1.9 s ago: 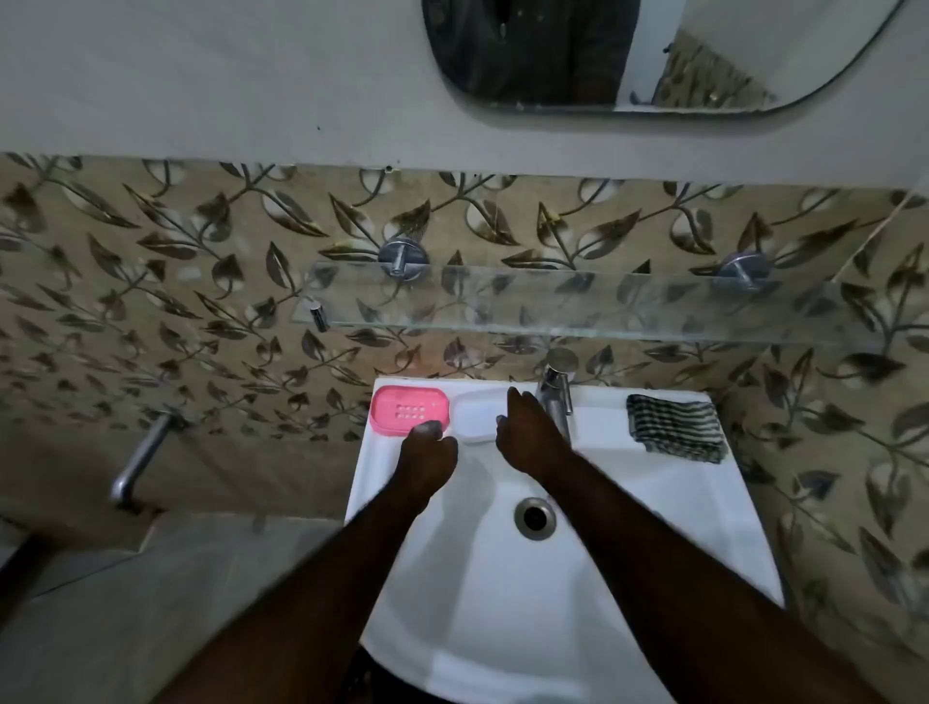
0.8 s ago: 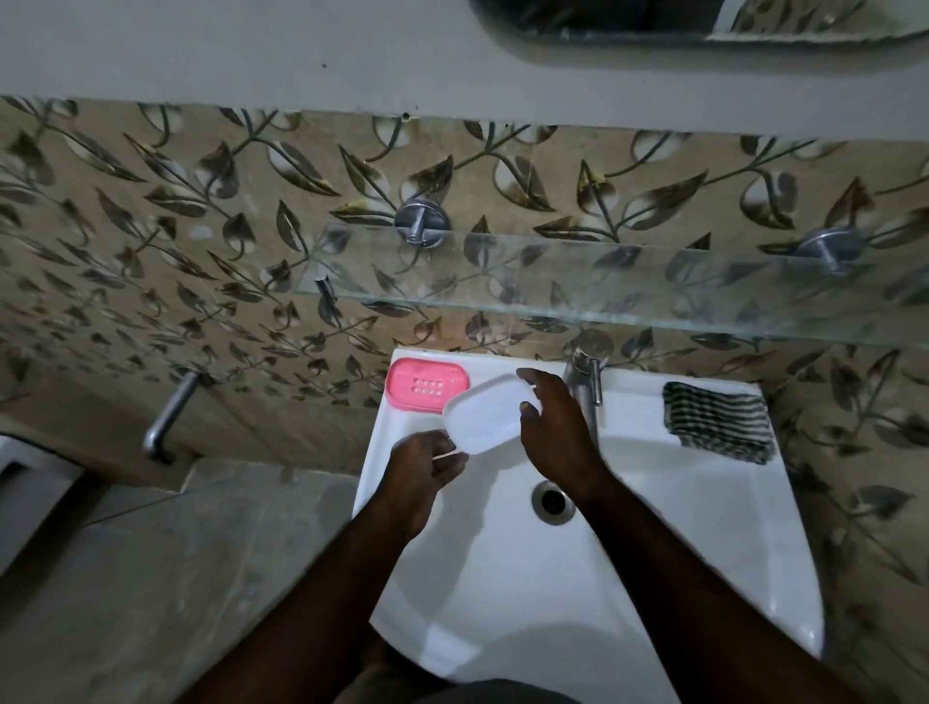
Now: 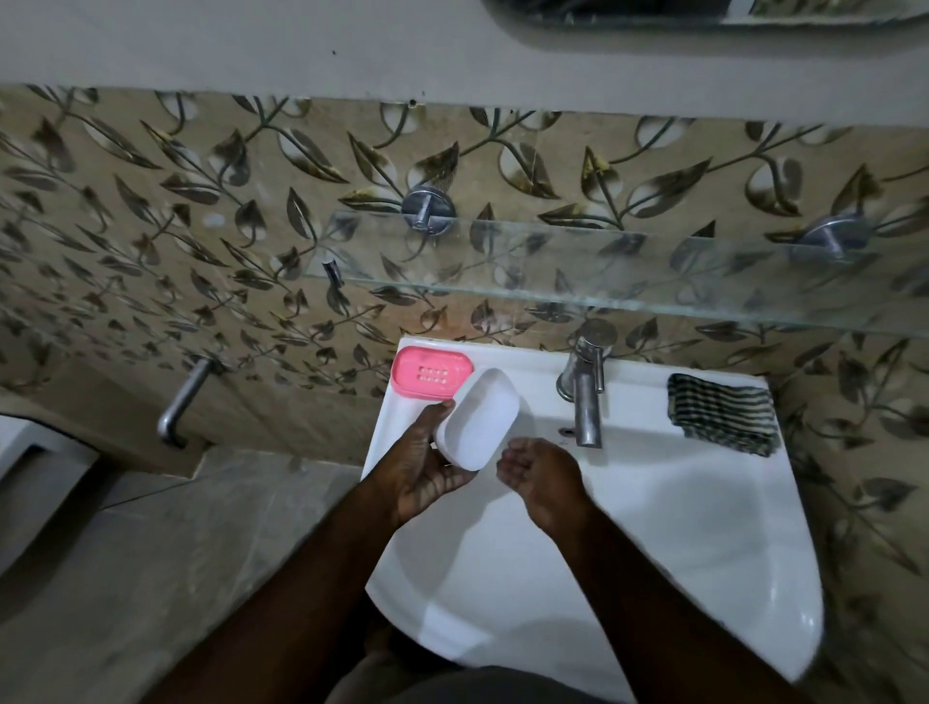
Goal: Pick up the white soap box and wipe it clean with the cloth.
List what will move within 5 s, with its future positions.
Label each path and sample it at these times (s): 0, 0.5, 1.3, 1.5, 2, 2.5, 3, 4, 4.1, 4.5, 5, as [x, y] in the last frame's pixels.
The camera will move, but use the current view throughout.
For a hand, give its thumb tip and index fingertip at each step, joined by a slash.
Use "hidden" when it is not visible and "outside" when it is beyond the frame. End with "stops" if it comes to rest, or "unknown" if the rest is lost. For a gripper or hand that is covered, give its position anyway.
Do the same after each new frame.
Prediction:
white soap box: [479, 420] [480, 424] [486, 429] [486, 417] [461, 408] [440, 412] [437, 427] [514, 415] [518, 418] [511, 436] [480, 437]
checkered cloth: [721, 412] [721, 412] [721, 412] [721, 412] [721, 412] [721, 412] [721, 412] [723, 403] [723, 400] [671, 463] [556, 488]
left hand: [456, 403]/[466, 416] [462, 407]/[471, 413] [479, 418]/[481, 428] [486, 417]/[477, 425] [463, 410]/[445, 411] [419, 402]/[440, 404] [423, 448]/[463, 409] [501, 377]/[527, 378] [505, 378]/[527, 385] [505, 400]/[533, 398] [443, 388]/[500, 398]
right hand: [524, 456]/[509, 446] [498, 439]/[496, 432] [500, 443]/[491, 432] [497, 447]/[489, 433] [498, 433]/[513, 435] [522, 424]/[510, 425] [541, 499]/[541, 480] [694, 429]/[697, 435] [699, 420]/[700, 428] [709, 417]/[668, 415] [555, 452]/[541, 429]

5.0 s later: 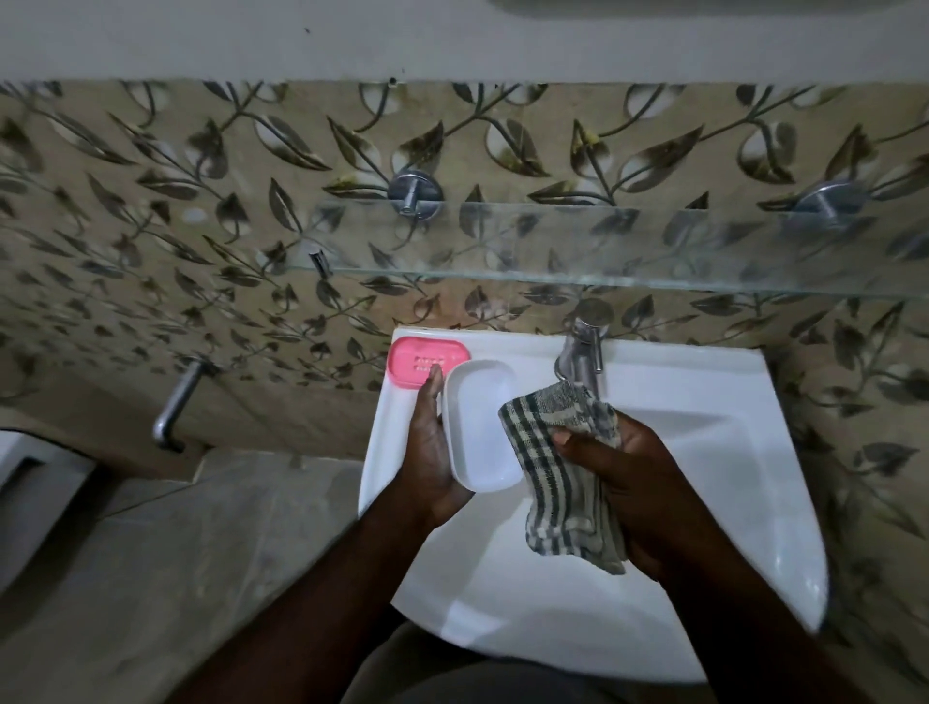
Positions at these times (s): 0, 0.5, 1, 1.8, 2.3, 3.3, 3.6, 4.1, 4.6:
white soap box: [482, 425] [460, 392] [469, 373] [479, 387] [471, 417] [481, 385] [502, 409] [485, 406] [460, 392]
checkered cloth: [563, 472] [425, 432] [411, 455] [452, 494] [493, 453] [477, 519] [518, 545] [498, 529] [461, 476]
left hand: [442, 378]/[500, 386] [446, 349]/[497, 371] [446, 331]/[504, 348] [453, 344]/[508, 354] [477, 353]/[522, 358] [453, 325]/[502, 344] [485, 359]/[511, 357] [465, 354]/[490, 358] [442, 329]/[472, 337]
right hand: [559, 436]/[544, 414] [440, 418]/[431, 432] [445, 435]/[440, 447] [445, 437]/[444, 458] [473, 383]/[456, 388] [473, 489]/[454, 487] [494, 478]/[498, 498] [474, 487]/[486, 502] [464, 473]/[465, 459]

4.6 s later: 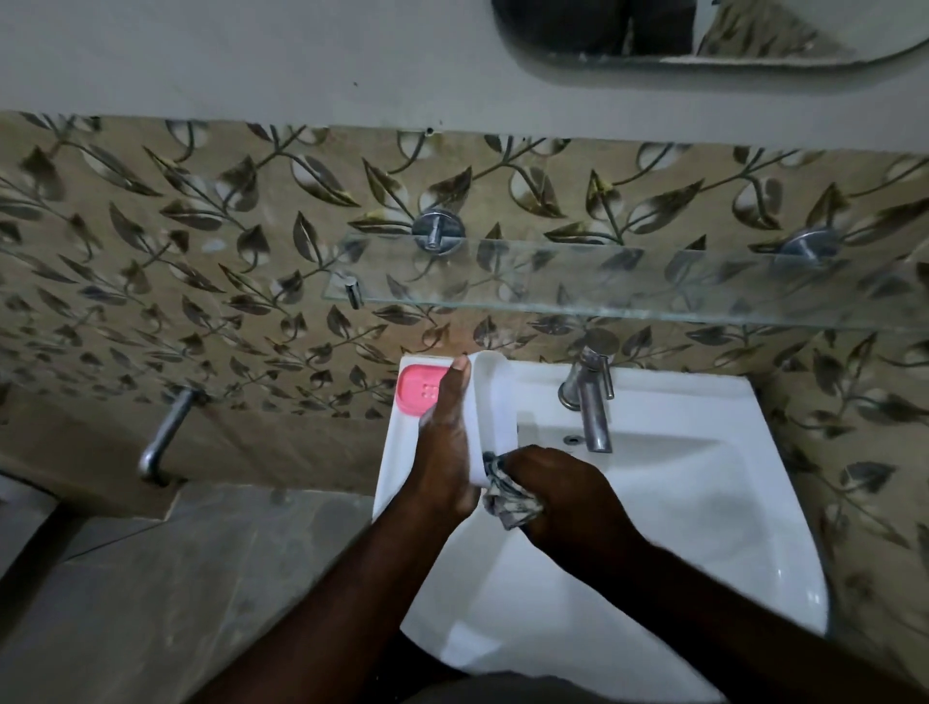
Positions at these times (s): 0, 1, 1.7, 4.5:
white soap box: [491, 415] [503, 375] [506, 401] [522, 336]
checkered cloth: [508, 495] [529, 417] [541, 434] [520, 405]
left hand: [475, 355]/[499, 363] [519, 365]/[554, 375] [517, 360]/[546, 373] [504, 318]/[533, 329]
right hand: [494, 495]/[493, 481] [533, 380]/[518, 376] [537, 384]/[521, 386] [514, 380]/[501, 378]

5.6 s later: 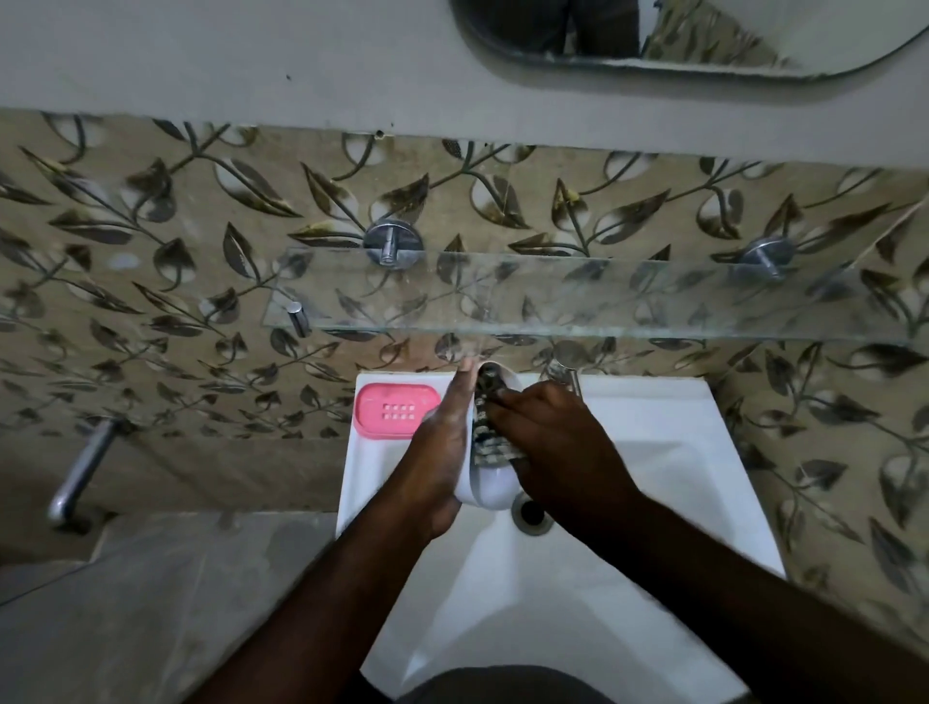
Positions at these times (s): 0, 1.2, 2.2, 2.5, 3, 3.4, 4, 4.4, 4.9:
white soap box: [486, 443] [485, 416] [473, 426] [469, 405] [488, 429] [486, 422] [484, 436] [486, 430] [502, 443]
checkered cloth: [495, 424] [491, 487] [482, 499] [470, 475] [494, 512] [565, 444] [564, 425] [487, 466] [524, 431]
left hand: [475, 362]/[515, 380] [476, 349]/[501, 388] [454, 362]/[480, 397] [450, 362]/[487, 393] [475, 363]/[499, 392] [456, 356]/[494, 370] [446, 375]/[503, 389] [472, 378]/[497, 396] [496, 373]/[535, 392]
right hand: [526, 443]/[487, 418] [486, 473]/[478, 476] [476, 489]/[465, 495] [450, 453]/[446, 459] [492, 493]/[482, 494] [559, 405]/[529, 411] [552, 414]/[548, 414] [491, 472]/[474, 460] [505, 389]/[487, 393]

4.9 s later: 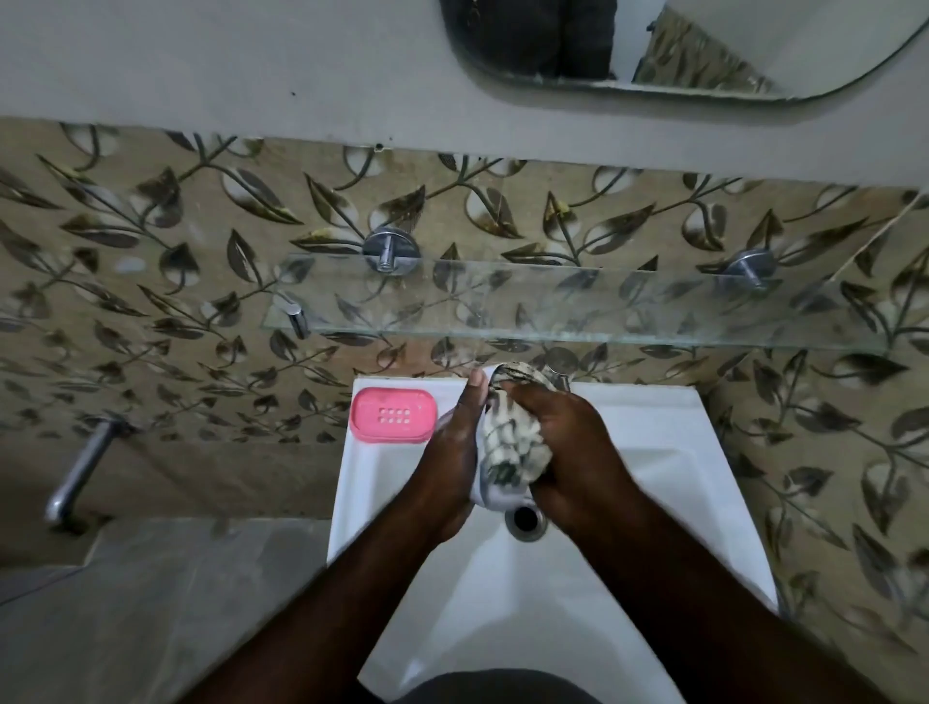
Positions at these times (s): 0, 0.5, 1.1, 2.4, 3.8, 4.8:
white soap box: [493, 443] [485, 392] [478, 415] [465, 445] [465, 444] [462, 433]
checkered cloth: [514, 431] [490, 443] [488, 495] [478, 487] [476, 498] [466, 475]
left hand: [487, 375]/[526, 395] [465, 343]/[505, 367] [456, 371]/[490, 393] [456, 383]/[488, 415] [461, 406]/[485, 409] [438, 396]/[483, 419]
right hand: [496, 391]/[479, 394] [476, 400]/[461, 411] [464, 446]/[472, 473] [456, 490]/[483, 493] [480, 490]/[461, 491] [456, 492]/[459, 478]

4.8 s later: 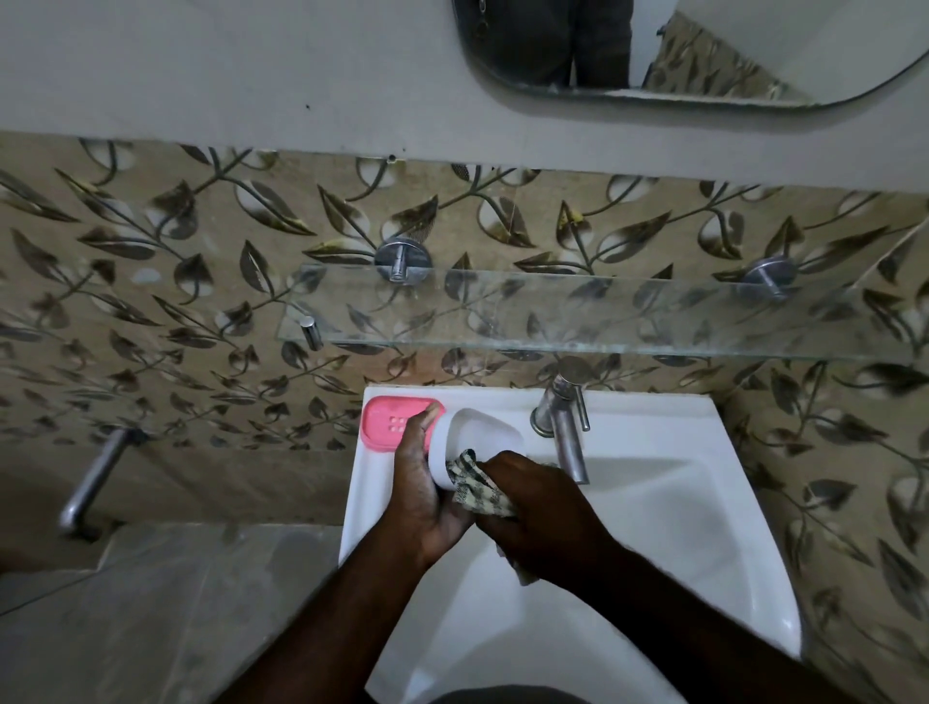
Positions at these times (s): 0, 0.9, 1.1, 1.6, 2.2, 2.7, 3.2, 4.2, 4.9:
white soap box: [475, 446] [458, 463] [464, 467] [470, 465] [483, 453] [475, 429] [490, 417] [497, 449] [509, 413]
checkered cloth: [479, 489] [532, 465] [547, 468] [471, 456] [507, 516] [500, 459] [504, 468] [507, 429] [546, 476]
left hand: [451, 408]/[495, 431] [403, 399]/[472, 410] [422, 403]/[478, 419] [450, 395]/[491, 434] [471, 390]/[502, 417] [467, 366]/[523, 395] [467, 350]/[518, 384] [480, 370]/[525, 397] [502, 373]/[534, 394]
right hand: [469, 506]/[472, 492] [525, 444]/[518, 444] [543, 453]/[526, 434] [500, 496]/[459, 441] [485, 479]/[481, 489] [480, 431]/[469, 426] [544, 485]/[497, 453] [524, 447]/[503, 432] [508, 436]/[486, 453]

